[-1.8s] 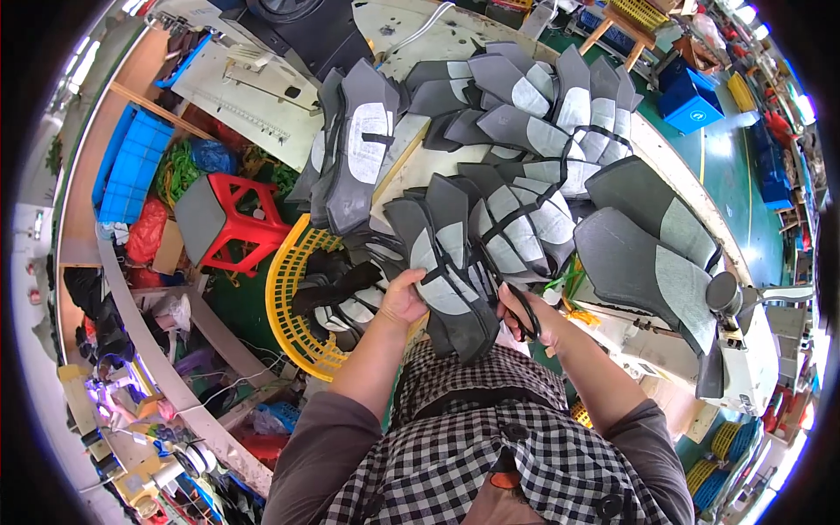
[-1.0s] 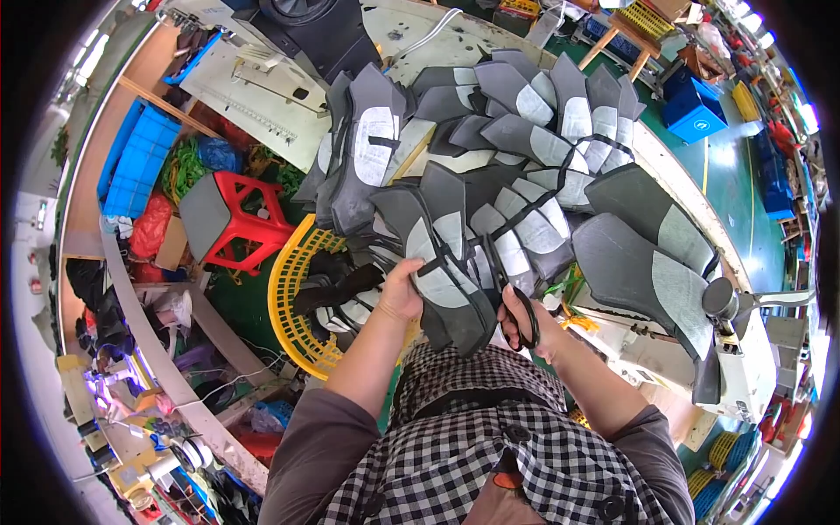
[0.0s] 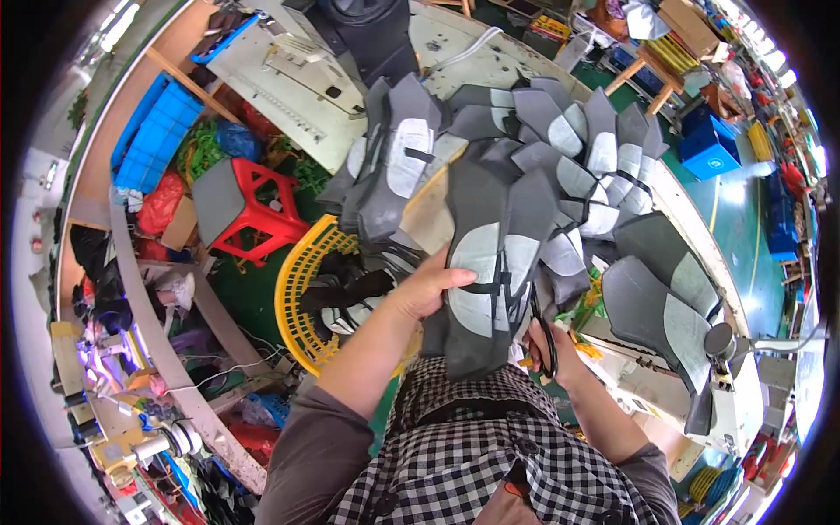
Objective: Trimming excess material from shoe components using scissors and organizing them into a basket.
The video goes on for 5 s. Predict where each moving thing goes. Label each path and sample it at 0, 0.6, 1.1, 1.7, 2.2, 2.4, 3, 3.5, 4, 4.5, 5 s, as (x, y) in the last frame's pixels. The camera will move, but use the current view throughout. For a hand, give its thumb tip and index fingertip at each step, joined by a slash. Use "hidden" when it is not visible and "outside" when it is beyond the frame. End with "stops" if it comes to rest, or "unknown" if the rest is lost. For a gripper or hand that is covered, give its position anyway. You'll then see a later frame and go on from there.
black scissors: (542, 331) (536, 340) (557, 385) (555, 392) (547, 385) (516, 363) (492, 331) (519, 332) (556, 326) (542, 316) (548, 301)
stack of grey shoe pieces: (486, 269) (393, 124) (389, 113) stops
taped chain of grey shoe pieces: (577, 190) (577, 190) (577, 190) (591, 169) (550, 235) (537, 234) (533, 233) (531, 231) (552, 224) (559, 214) (563, 202)
stack of grey shoe pieces: hidden hidden hidden hidden hidden hidden hidden hidden (466, 302) (491, 273) (485, 270)
left hand: (469, 269)/(480, 239) (408, 150)/(392, 98) (537, 222)/(555, 241) (562, 174)/(567, 169) (437, 282)/(455, 277) (442, 289)/(449, 287) (445, 297)/(444, 286) (460, 294)/(458, 282) (463, 294)/(464, 280) (488, 255)/(493, 257) (487, 261)/(492, 256)
right hand: (533, 321)/(528, 339) (528, 342)/(521, 357) (547, 384)/(541, 395) (541, 400)/(539, 407) (530, 393)/(534, 397) (505, 364)/(507, 377) (490, 328)/(487, 355) (510, 327)/(510, 353) (543, 321)/(542, 342) (533, 310)/(540, 333) (536, 288)/(536, 321)

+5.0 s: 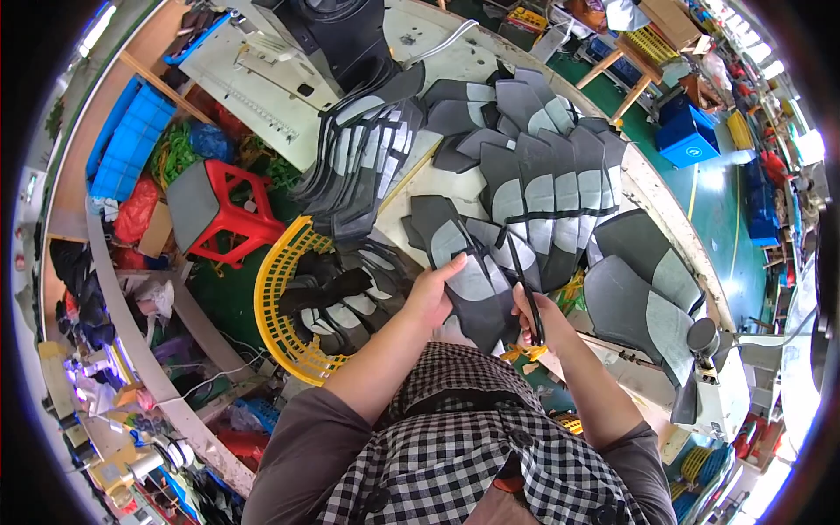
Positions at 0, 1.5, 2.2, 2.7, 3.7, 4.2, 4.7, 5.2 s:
black scissors: (528, 295) (526, 327) (525, 287) (555, 287) (536, 314) (540, 340) (536, 386) (517, 388)
taped chain of grey shoe pieces: (541, 197) (551, 187) (551, 177) (557, 155) (557, 155) (557, 155) (579, 165) (550, 180)
stack of grey shoe pieces: (462, 266) (478, 242) (487, 245) (521, 240) (389, 137) (348, 117) stops
left hand: (465, 257)/(469, 252) (484, 245)/(467, 226) (495, 237)/(492, 227) (530, 243)/(530, 226) (373, 146)/(352, 72) (476, 174)/(466, 146) (595, 208)/(591, 202) (502, 216)/(528, 198)
right hand: (514, 284)/(516, 315) (518, 315)/(512, 341) (524, 279)/(509, 308) (551, 270)/(536, 302) (535, 308)/(518, 333) (533, 342)/(523, 359) (521, 384)/(524, 392) (515, 411)/(527, 396)

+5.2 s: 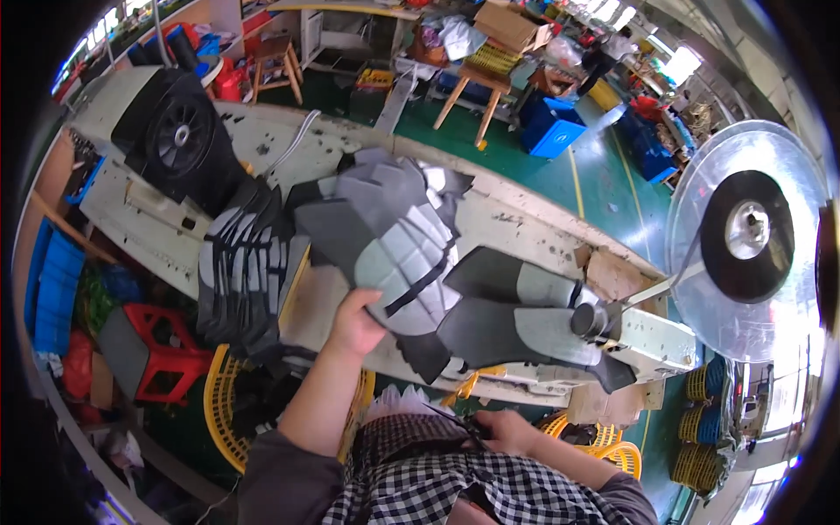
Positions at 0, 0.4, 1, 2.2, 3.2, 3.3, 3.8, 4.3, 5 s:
black scissors: (462, 424) (472, 417) (413, 407) (410, 383) (425, 363) (420, 358) (426, 358) (414, 346) (422, 335)
taped chain of grey shoe pieces: (400, 249) (389, 301) (383, 316) (386, 298) (392, 280) (395, 278) (394, 266) (396, 256) (397, 249)
stack of grey shoe pieces: hidden hidden hidden (351, 392) (356, 364) (356, 363) (357, 367) (361, 343) (367, 326)
left hand: (374, 294)/(394, 267) (334, 391)/(340, 376) (345, 400)/(344, 390) (344, 392)/(341, 379) (359, 367)/(354, 354) (357, 364)/(351, 352) (362, 369)/(356, 353) (366, 337)/(358, 329) (370, 323)/(367, 312)
right hand: (469, 444)/(476, 427) (469, 437)/(477, 423) (404, 410)/(423, 426) (402, 389)/(423, 401) (413, 361)/(429, 383) (409, 359)/(426, 381) (409, 357)/(426, 375) (394, 341)/(413, 362) (408, 333)/(426, 354)

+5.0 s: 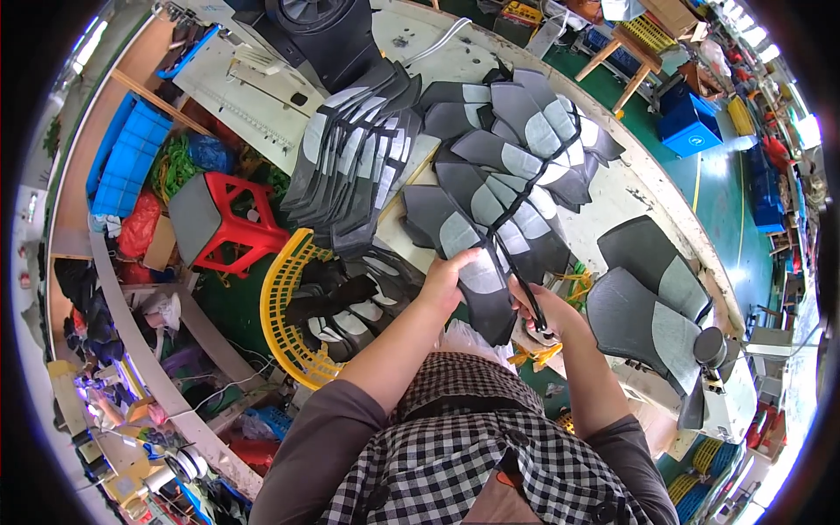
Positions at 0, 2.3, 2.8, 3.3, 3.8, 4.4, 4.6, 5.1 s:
black scissors: (522, 285) (492, 328) (484, 324) (502, 309) (526, 302) (505, 332) (501, 335) (509, 335)
taped chain of grey shoe pieces: (528, 186) (504, 218) (509, 217) (515, 207) (522, 198) (513, 217) (499, 224) (499, 224)
stack of grey shoe pieces: (469, 256) (402, 321) (419, 317) (432, 294) (446, 294) (429, 305) (415, 316) (411, 326)
left hand: (474, 254)/(473, 241) (401, 333)/(400, 307) (421, 323)/(415, 300) (430, 295)/(442, 286) (444, 304)/(452, 283) (424, 311)/(436, 298) (407, 320)/(418, 305) (400, 331)/(407, 311)
right hand: (511, 278)/(517, 306) (481, 326)/(489, 348) (475, 322)/(483, 345) (488, 305)/(498, 323) (511, 294)/(516, 316) (498, 333)/(507, 350) stops

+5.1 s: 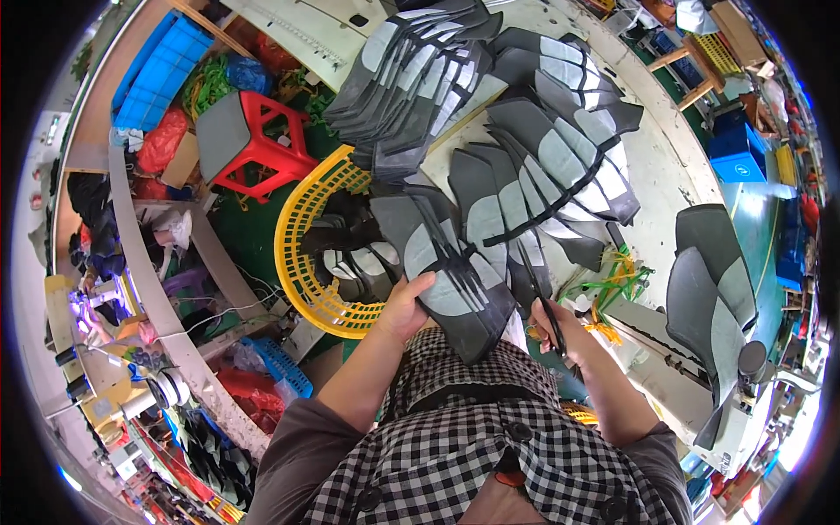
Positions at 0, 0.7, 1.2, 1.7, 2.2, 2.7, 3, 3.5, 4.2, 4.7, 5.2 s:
black scissors: (545, 304) (528, 302) (557, 282) (541, 288) (530, 320) (537, 330) (537, 333) (549, 326) (562, 332) (513, 295) (494, 305)
taped chain of grey shoe pieces: (558, 184) (573, 172) (572, 164) (564, 170) (570, 157) (570, 157) (570, 157) (570, 157) (562, 174) (548, 190) (535, 199)
stack of grey shoe pieces: (444, 272) (462, 257) (462, 265) (464, 262) (448, 254) (429, 43) (423, 26) (422, 34) (412, 43) stops
left hand: (431, 274)/(441, 255) (463, 266)/(470, 243) (450, 274)/(467, 256) (452, 259)/(474, 247) (450, 300)/(450, 255) (439, 58)/outside (431, 30)/outside (423, 69)/(405, 39) (510, 230)/(496, 226) (458, 252)/(456, 243) (437, 257)/(436, 245)
right hand: (532, 299)/(532, 322) (519, 303)/(532, 316) (546, 274)/(550, 302) (525, 280)/(528, 309) (511, 325)/(520, 335) (526, 338)/(528, 353) (525, 342)/(531, 354) (533, 333)/(536, 340) (547, 333)/(548, 340) (515, 301)/(514, 330) (489, 305)/(492, 330)

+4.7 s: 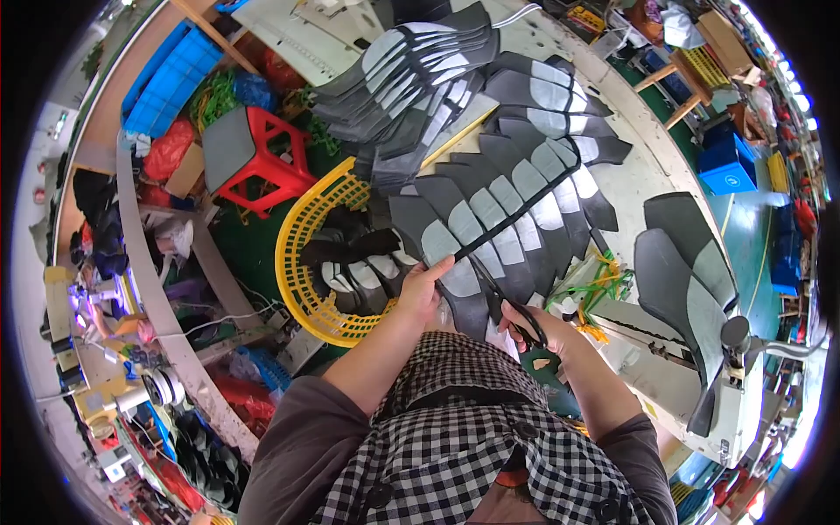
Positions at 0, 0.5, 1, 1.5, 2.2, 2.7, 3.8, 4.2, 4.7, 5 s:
black scissors: (501, 299) (483, 308) (492, 309) (480, 303) (502, 285) (523, 281) (509, 283) (490, 284) (519, 277) (506, 291)
taped chain of grey shoe pieces: (532, 199) (520, 207) (522, 206) (524, 205) (534, 199) (543, 187) (537, 189) (533, 196) (537, 186) (535, 185)
stack of grey shoe pieces: hidden hidden (430, 267) (428, 264) (450, 260) (457, 243) (450, 261) (438, 270) (452, 250) (447, 265)
left hand: (449, 260)/(447, 252) (429, 265)/(428, 254) (441, 266)/(442, 261) (437, 262)/(436, 258) (447, 251)/(448, 248) (455, 243)/(456, 230) (449, 260)/(454, 249) (428, 264)/(441, 259) (452, 256)/(457, 243) (447, 267)/(451, 254)
right hand: (503, 304)/(503, 333) (478, 307)/(482, 333) (482, 305)/(489, 332) (473, 301)/(481, 329) (493, 281)/(501, 310) (519, 276)/(521, 309) (500, 281)/(507, 311) (484, 279)/(490, 314) (511, 273)/(515, 304) (498, 287)/(507, 313)

